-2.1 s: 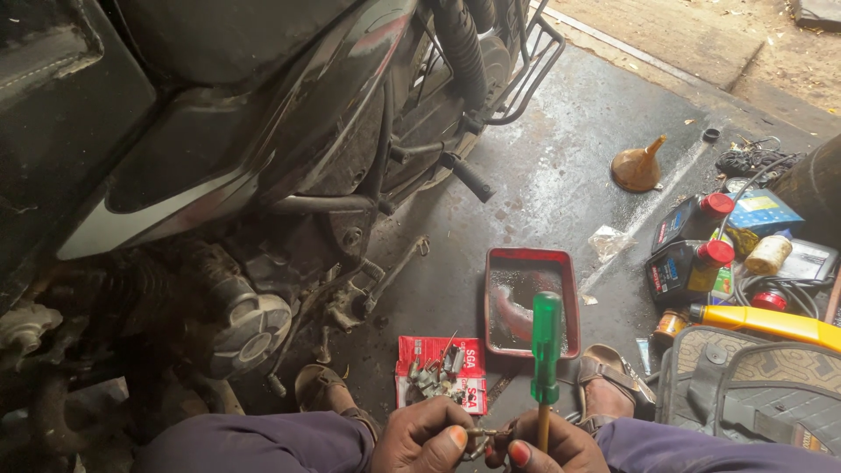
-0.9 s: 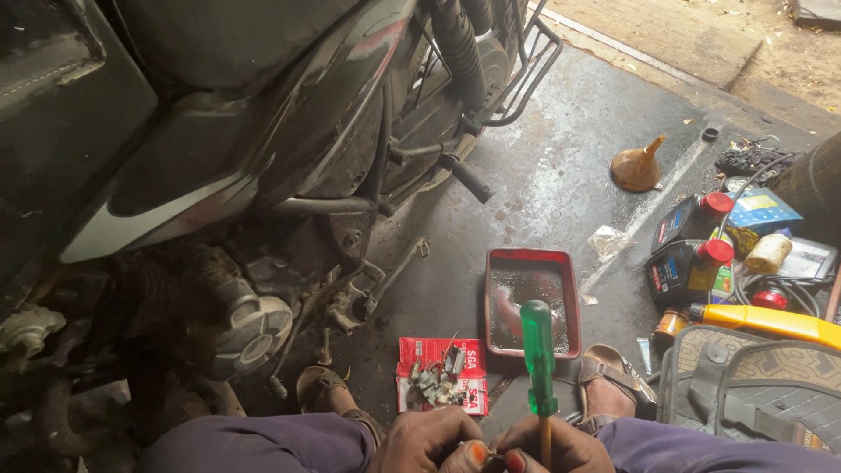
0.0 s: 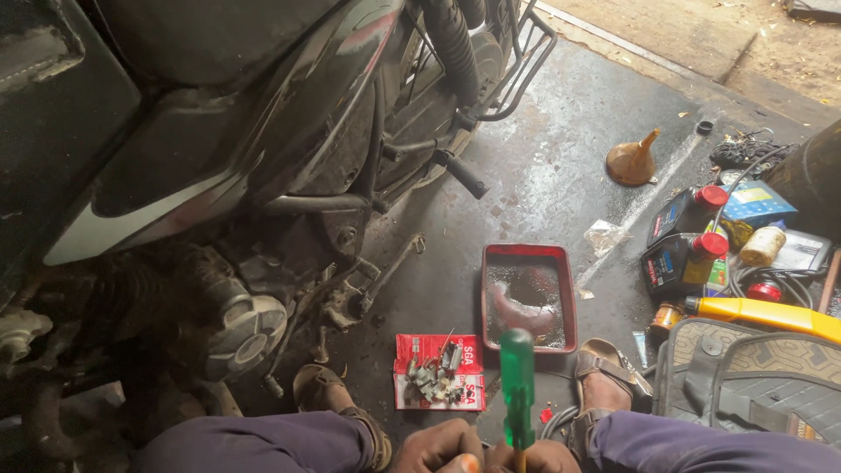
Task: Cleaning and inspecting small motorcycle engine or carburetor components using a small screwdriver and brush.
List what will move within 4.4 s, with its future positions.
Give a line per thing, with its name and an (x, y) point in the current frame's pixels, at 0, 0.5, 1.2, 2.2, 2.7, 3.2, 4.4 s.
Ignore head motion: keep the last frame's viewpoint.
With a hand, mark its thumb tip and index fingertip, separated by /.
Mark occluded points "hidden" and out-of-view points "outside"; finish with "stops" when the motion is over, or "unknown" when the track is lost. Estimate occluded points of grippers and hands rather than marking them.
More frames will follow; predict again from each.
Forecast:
green-handled flat screwdriver: (519, 415) (530, 406) (621, 409) (748, 438) hidden hidden (532, 454)
small metal part with black wire: (484, 461) (482, 466) (480, 457) (466, 443) (473, 424) (474, 430) (505, 465)
left hand: (472, 456)/(465, 464) (469, 448)/(467, 463) (452, 435)/(463, 449) (445, 426)/(463, 427) (457, 403)/(465, 402) (458, 412)/(470, 413) (492, 443)/(497, 438)
right hand: (494, 470)/outside (498, 462)/(511, 472) (543, 449)/(524, 443) (648, 430)/(613, 420) unknown

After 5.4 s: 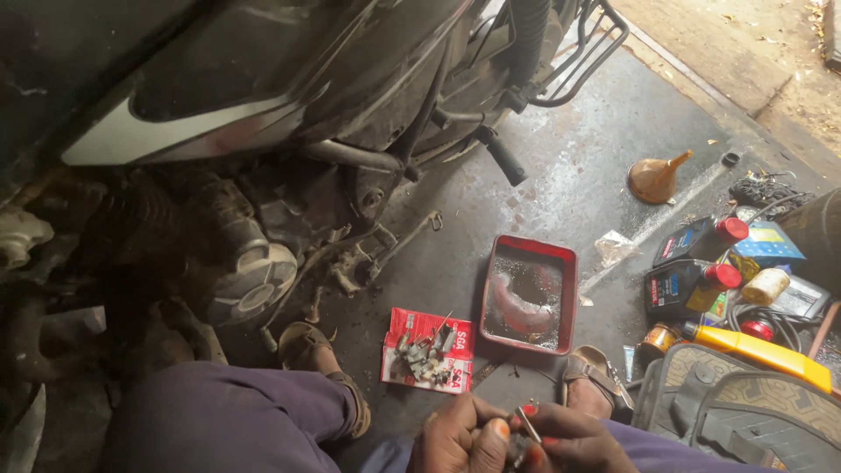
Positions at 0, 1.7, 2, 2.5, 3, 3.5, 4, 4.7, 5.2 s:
green-handled flat screwdriver: (531, 428) (575, 459) (590, 457) (621, 447) (544, 439) (510, 416) (512, 413) (571, 465) (493, 409)
small metal part with black wire: (516, 449) (519, 463) (519, 462) (508, 452) (494, 421) (498, 445) (496, 439) (442, 423) (452, 430)
left hand: (496, 421)/(503, 426) (501, 427)/(505, 444) (504, 429)/(503, 445) (494, 416)/(502, 438) (481, 397)/(490, 413) (490, 413)/(488, 416) (491, 409)/(485, 413) (421, 400)/(426, 392) unknown
right hand: (547, 449)/(520, 432) (547, 472)/(551, 464) (565, 416)/(570, 414) (596, 417)/(592, 415) (592, 468)/(587, 458) (539, 411)/(544, 404) (532, 423)/(541, 422) (529, 424)/(541, 429) (506, 419)/(515, 424)

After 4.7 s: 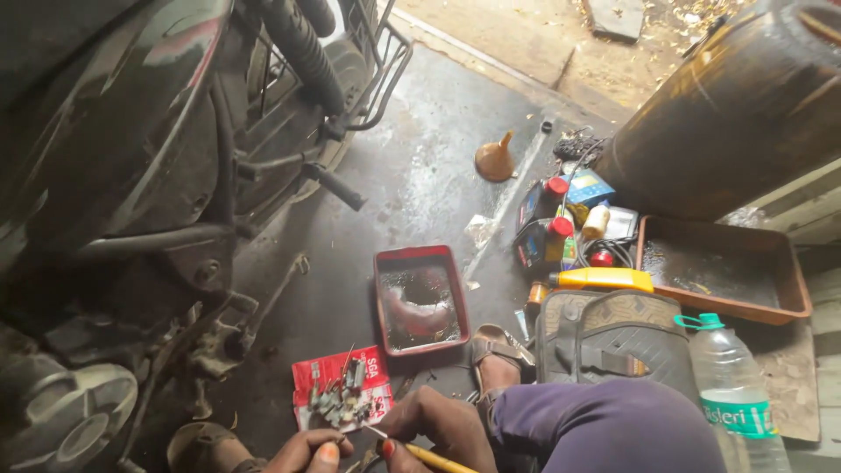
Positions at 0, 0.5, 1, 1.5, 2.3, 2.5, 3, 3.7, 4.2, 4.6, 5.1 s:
green-handled flat screwdriver: (434, 460) (346, 443) (356, 466) (432, 449) (381, 447) (378, 453) (451, 432) (390, 438) (393, 441) (459, 444) (418, 446)
small metal part with black wire: (357, 462) (359, 468) outside outside (356, 471) (360, 472) (372, 468) (362, 466) stops
right hand: (387, 440)/(401, 438) (361, 447)/(375, 446) outside (395, 433)/(404, 430) (385, 446)/(403, 444) (390, 452)/(399, 452) (412, 422)/(413, 413) (410, 425)/(417, 411) (414, 430)/(419, 418) (413, 416)/(418, 406) (437, 457)/(410, 450)

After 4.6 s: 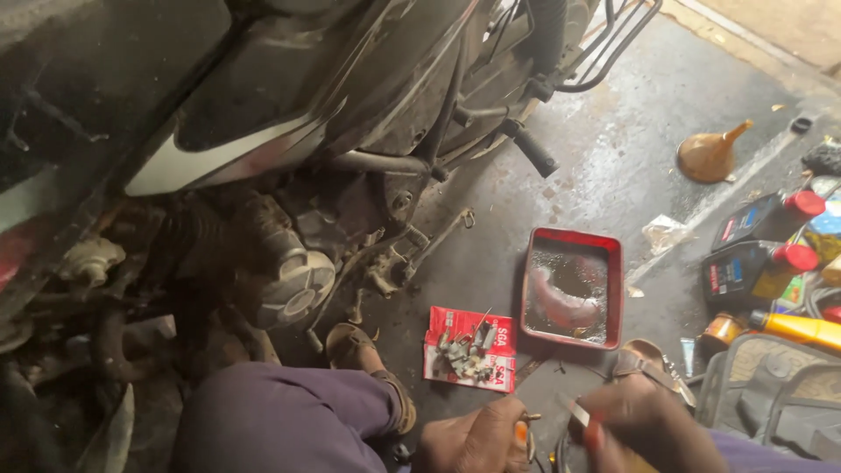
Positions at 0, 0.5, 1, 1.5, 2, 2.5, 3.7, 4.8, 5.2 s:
green-handled flat screwdriver: (624, 457) (556, 434) (571, 418) (547, 436) (609, 446) (591, 448) (584, 439) (553, 410) (562, 415)
left hand: (517, 434)/(516, 403) (520, 419)/(515, 407) (508, 423)/(509, 413) (506, 417)/(504, 409) (513, 437)/(510, 427) (510, 433)/(510, 425) (520, 432)/(511, 438) (514, 412)/(507, 443) (510, 407)/(520, 427)
right hand: (577, 406)/(584, 399) (576, 454)/(543, 433) (578, 434)/(563, 431) (581, 446)/(568, 441) (566, 413)/(565, 413) (572, 412)/(575, 400) (573, 426)/(573, 426) (558, 403)/(570, 412) (571, 430)/(582, 422)

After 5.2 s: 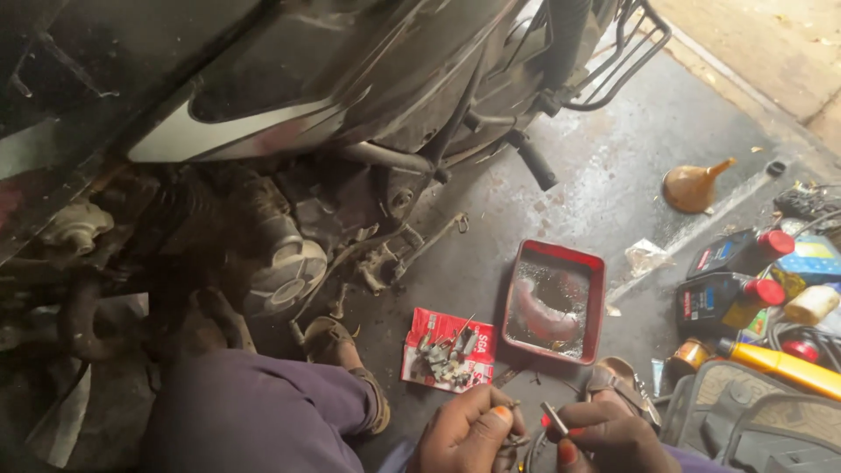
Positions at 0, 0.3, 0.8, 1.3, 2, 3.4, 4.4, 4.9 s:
green-handled flat screwdriver: (557, 423) (529, 430) (533, 431) (526, 428) (548, 421) (543, 441) (596, 449) (577, 449)
small metal part with black wire: (516, 443) (518, 448) (526, 460) (514, 459) (511, 462) (511, 463) (493, 437) (507, 434)
left hand: (506, 414)/(514, 433) (504, 416)/(506, 418) (509, 423)/(504, 438) (502, 425)/(501, 418) (492, 427)/(490, 466) (495, 427)/(488, 461) (484, 404)/(491, 393) (499, 393)/(499, 406)
right hand: (565, 439)/(576, 431) (535, 439)/(554, 440) (550, 433)/(561, 440) (541, 447)/(548, 433) (557, 434)/(565, 427) (565, 462)/(562, 455) (564, 424)/(577, 411) (546, 432)/(553, 422)

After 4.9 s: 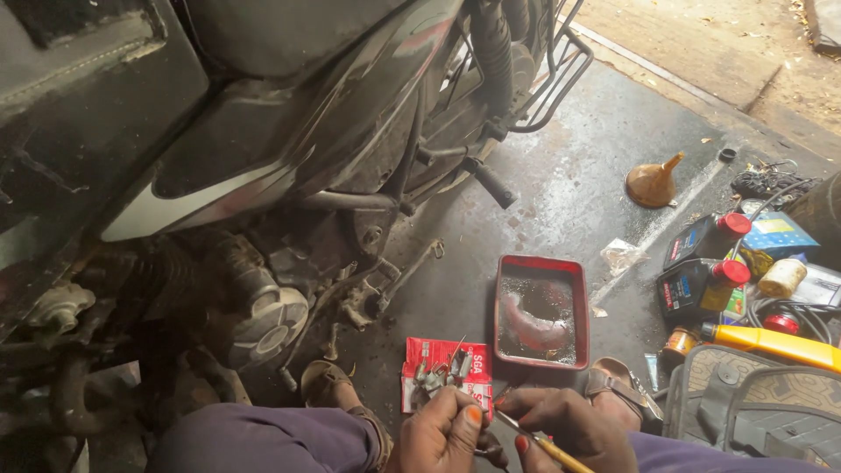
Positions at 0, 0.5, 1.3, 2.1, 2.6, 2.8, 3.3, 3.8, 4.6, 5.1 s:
green-handled flat screwdriver: (555, 452) (556, 463) (555, 466) (565, 469) (566, 471) outside outside outside (577, 471) (581, 472)
small metal part with black wire: (488, 447) (502, 457) (497, 459) (498, 457) (499, 458) (497, 459) (494, 466) (497, 463) stops
left hand: (475, 408)/(478, 420) (483, 433)/(481, 440) (484, 424)/(478, 441) (488, 425)/(481, 440) (487, 422)/(477, 440) (486, 421)/(473, 443) (484, 423)/(472, 447) (488, 425)/(474, 446) (490, 432)/(485, 441) (494, 438)/(486, 439)
right hand: (525, 439)/(529, 429) (532, 453)/(542, 452) (522, 455)/(533, 449) (521, 452)/(534, 448) (528, 459)/(543, 457) (531, 462)/(544, 455) (530, 469)/(536, 468) outside (528, 457)/(548, 452) (528, 461)/(546, 455)

